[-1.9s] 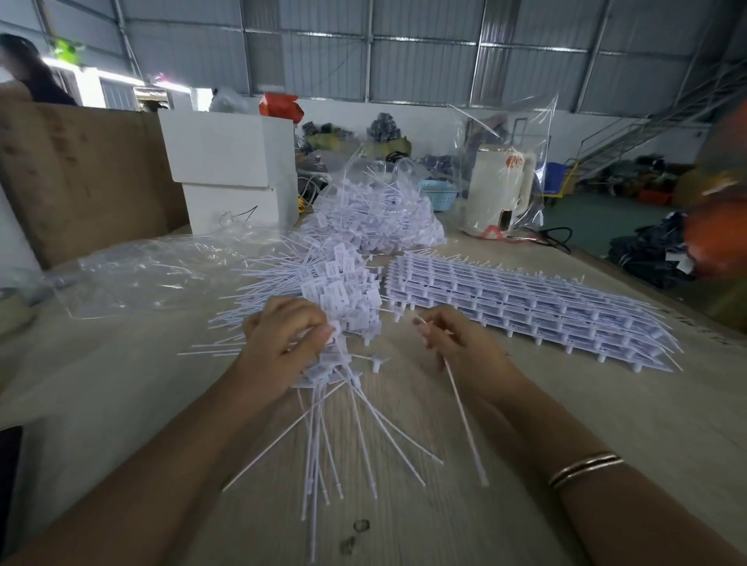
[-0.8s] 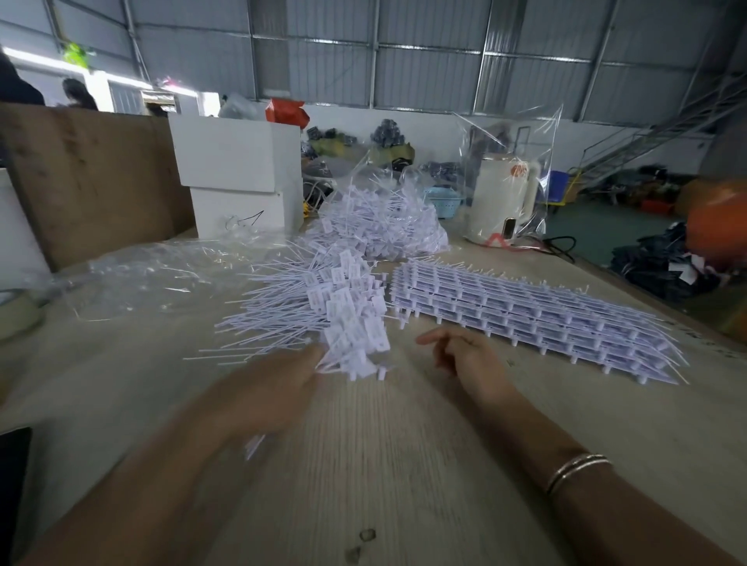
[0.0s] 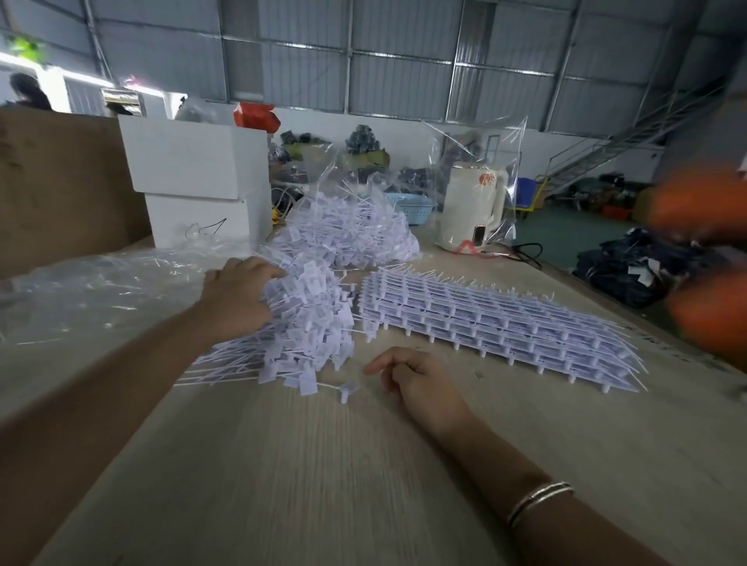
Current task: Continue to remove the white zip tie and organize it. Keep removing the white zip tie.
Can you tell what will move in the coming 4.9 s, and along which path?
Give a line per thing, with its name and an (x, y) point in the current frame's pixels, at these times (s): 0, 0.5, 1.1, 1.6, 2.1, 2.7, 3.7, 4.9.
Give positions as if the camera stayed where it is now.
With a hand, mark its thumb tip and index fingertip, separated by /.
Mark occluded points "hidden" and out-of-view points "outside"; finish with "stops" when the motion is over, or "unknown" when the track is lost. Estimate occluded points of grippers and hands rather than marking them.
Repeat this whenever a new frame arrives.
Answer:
strip of white zip ties: hidden hidden hidden (428, 268) (452, 261) (428, 398) (406, 330) (456, 397)
left hand: (258, 302)/(284, 266) (366, 384)/(380, 365) (387, 416)/(401, 412) (388, 418)/(400, 414) (352, 329)/(362, 330) (399, 355)/(399, 348) (320, 367)/(333, 365) (346, 378)/(329, 393)
right hand: (399, 366)/(366, 376) (417, 341)/(393, 349) (426, 278)/(429, 284) (425, 245)/(429, 255) (367, 267)/(368, 252) (338, 279)/(335, 267) (425, 305)/(428, 317) (319, 397)/(328, 362)

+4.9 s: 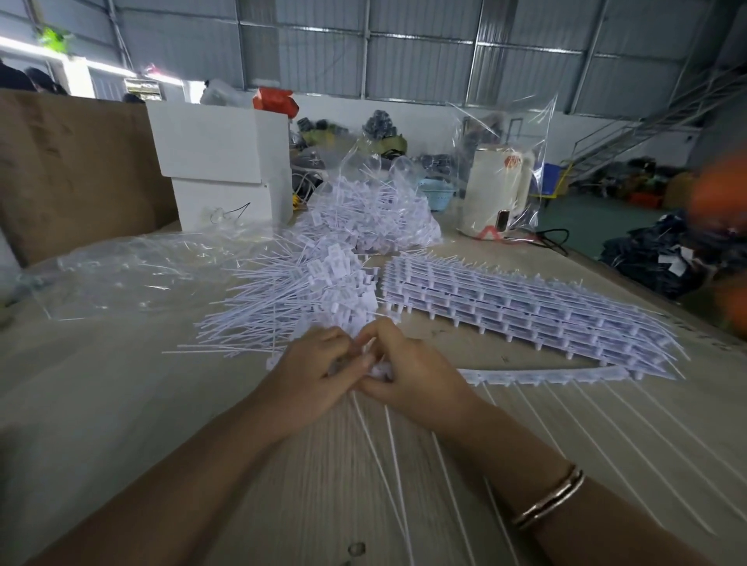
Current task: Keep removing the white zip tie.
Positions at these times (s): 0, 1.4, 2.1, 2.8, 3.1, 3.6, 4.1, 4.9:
strip of white zip ties: (484, 377) (456, 377) (450, 368) (472, 371) (445, 367) (441, 370) (449, 358) (420, 374)
left hand: (374, 356)/(356, 371) (343, 335)/(350, 343) (344, 341)/(343, 367) (344, 338)/(349, 346) (354, 346)/(353, 363) (354, 342)/(354, 356) (322, 319)/(326, 330) (359, 359)/(346, 371)
right hand: (347, 374)/(355, 340) (399, 317)/(391, 336) (366, 370)/(373, 348) (358, 364)/(364, 337) (379, 363)/(378, 347) (386, 338)/(382, 364) (419, 310)/(406, 324) (361, 367)/(358, 359)

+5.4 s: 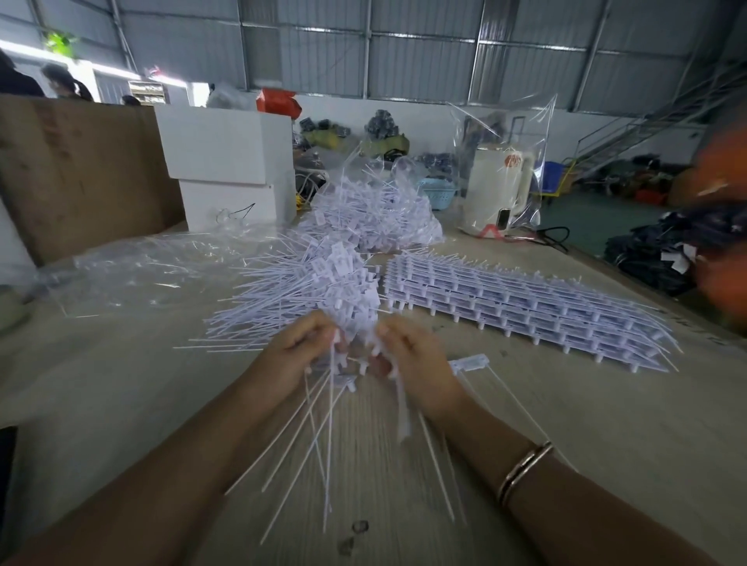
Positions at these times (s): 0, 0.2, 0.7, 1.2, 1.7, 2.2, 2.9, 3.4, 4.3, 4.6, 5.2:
strip of white zip ties: (420, 368) (427, 365) (399, 352) (401, 361) (407, 362) (384, 359) (391, 362) (445, 350) (397, 363) (398, 353) (379, 355)
left hand: (339, 333)/(336, 348) (342, 341)/(335, 359) (343, 339)/(346, 350) (354, 348)/(354, 358) (343, 331)/(349, 335) (331, 333)/(339, 347) (347, 336)/(343, 349) (324, 332)/(324, 349) (357, 341)/(356, 349) (341, 331)/(336, 335) (360, 344)/(346, 354)
right hand: (380, 324)/(372, 346) (372, 343)/(368, 342) (367, 353)/(366, 333) (368, 350)/(368, 365) (348, 362)/(352, 342) (366, 334)/(361, 311) (364, 343)/(358, 346) (424, 314)/(416, 321) (380, 341)/(373, 356) (375, 355)/(374, 345) (365, 354)/(364, 351)

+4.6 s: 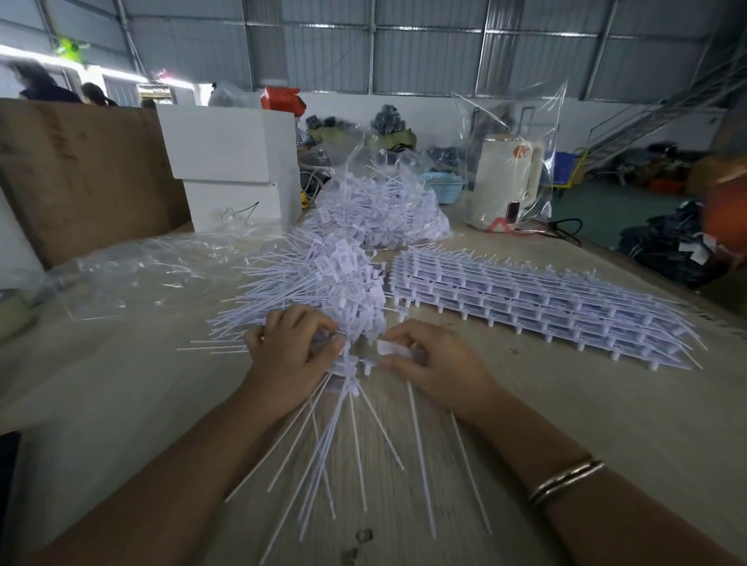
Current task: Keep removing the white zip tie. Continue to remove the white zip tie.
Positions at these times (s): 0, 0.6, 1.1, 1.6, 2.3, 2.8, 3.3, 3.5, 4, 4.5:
strip of white zip ties: (403, 354) (383, 356) (433, 339) hidden hidden hidden hidden hidden hidden hidden
bunch of white zip ties: (342, 394) (342, 394) (342, 394) (329, 389) (301, 233) (340, 257) hidden hidden hidden hidden
strip of white zip ties: hidden hidden hidden hidden hidden hidden hidden hidden (477, 232) (498, 187)
left hand: (344, 331)/(339, 335) (363, 345)/(350, 355) (332, 322)/(327, 336) (348, 355)/(282, 400) (292, 257)/(294, 263) (323, 283)/(345, 265) (418, 350)/(421, 352) (422, 364)/(423, 370) (416, 365)/(420, 370) (435, 332)/(440, 341)
right hand: (379, 356)/(378, 345) (369, 355)/(368, 351) (420, 315)/(406, 322) (382, 377)/(374, 392) (435, 335)/(402, 335) (427, 338)/(397, 339) (460, 269)/(442, 270) (460, 256)/(455, 254) (459, 211)/(462, 214) (418, 143)/(425, 147)

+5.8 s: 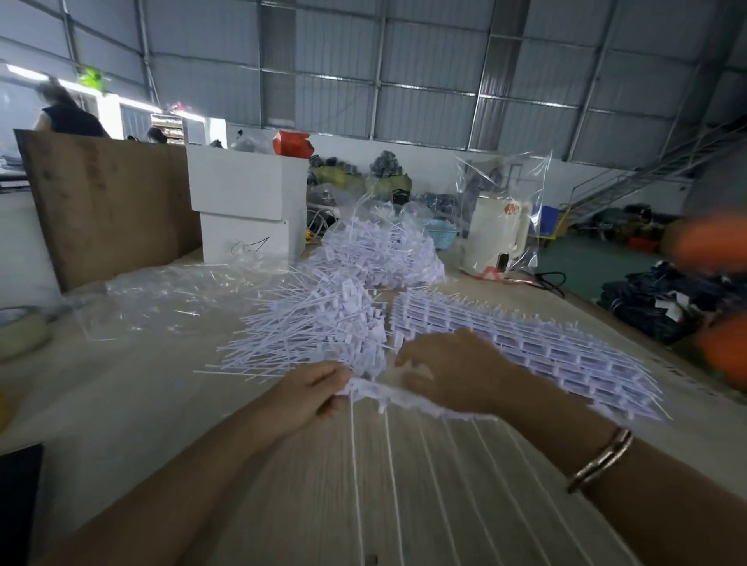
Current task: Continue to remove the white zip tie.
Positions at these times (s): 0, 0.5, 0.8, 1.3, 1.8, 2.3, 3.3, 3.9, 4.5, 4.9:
strip of white zip ties: (438, 408) (483, 418) (490, 417) (479, 418) (511, 420) (484, 420) (443, 403) (485, 404) (444, 408) (429, 403)
left hand: (346, 372)/(344, 400) (361, 394)/(352, 413) (359, 394)/(345, 408) (365, 396)/(352, 407) (358, 391)/(346, 396) (361, 394)/(359, 406) (362, 384)/(355, 396) (344, 377)/(353, 384) (368, 393)/(354, 400) (370, 378)/(373, 384)
right hand: (391, 369)/(395, 363) (366, 407)/(370, 406) (388, 373)/(386, 395) (367, 410)/(367, 398) (401, 382)/(395, 388) (369, 414)/(371, 396) (376, 406)/(377, 386) (412, 378)/(412, 384) (384, 393)/(386, 408) (358, 402)/(363, 373)

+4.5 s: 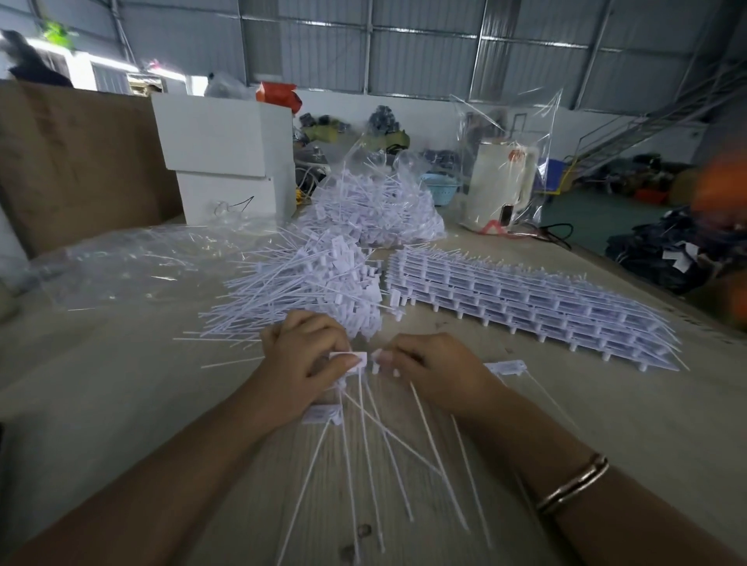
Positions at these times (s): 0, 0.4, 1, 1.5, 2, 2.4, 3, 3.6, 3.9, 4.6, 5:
strip of white zip ties: (444, 366) (427, 361) (472, 360) (410, 361) (409, 355) (398, 357) (382, 360) (428, 356) hidden hidden hidden
bunch of white zip ties: (353, 414) (353, 414) (353, 414) (353, 414) (353, 414) (353, 414) (353, 414) (353, 414) (353, 414) (340, 370) (314, 214)
left hand: (360, 353)/(346, 361) (360, 336)/(366, 344) (343, 343)/(341, 349) (361, 349)/(351, 362) (354, 337)/(346, 328) (366, 353)/(349, 358) (368, 337)/(365, 350) (350, 335)/(332, 331) (319, 311)/(276, 364) (325, 386)/(319, 372) (278, 237)/(287, 233)
right hand: (379, 353)/(381, 368) (349, 363)/(355, 332) (417, 336)/(412, 333) (377, 362)/(378, 348) (379, 357)/(378, 337) (378, 360)/(377, 344) (344, 362)/(352, 328) (401, 328)/(395, 325) (418, 316)/(416, 346) (418, 334)/(385, 355) (452, 315)/(421, 333)

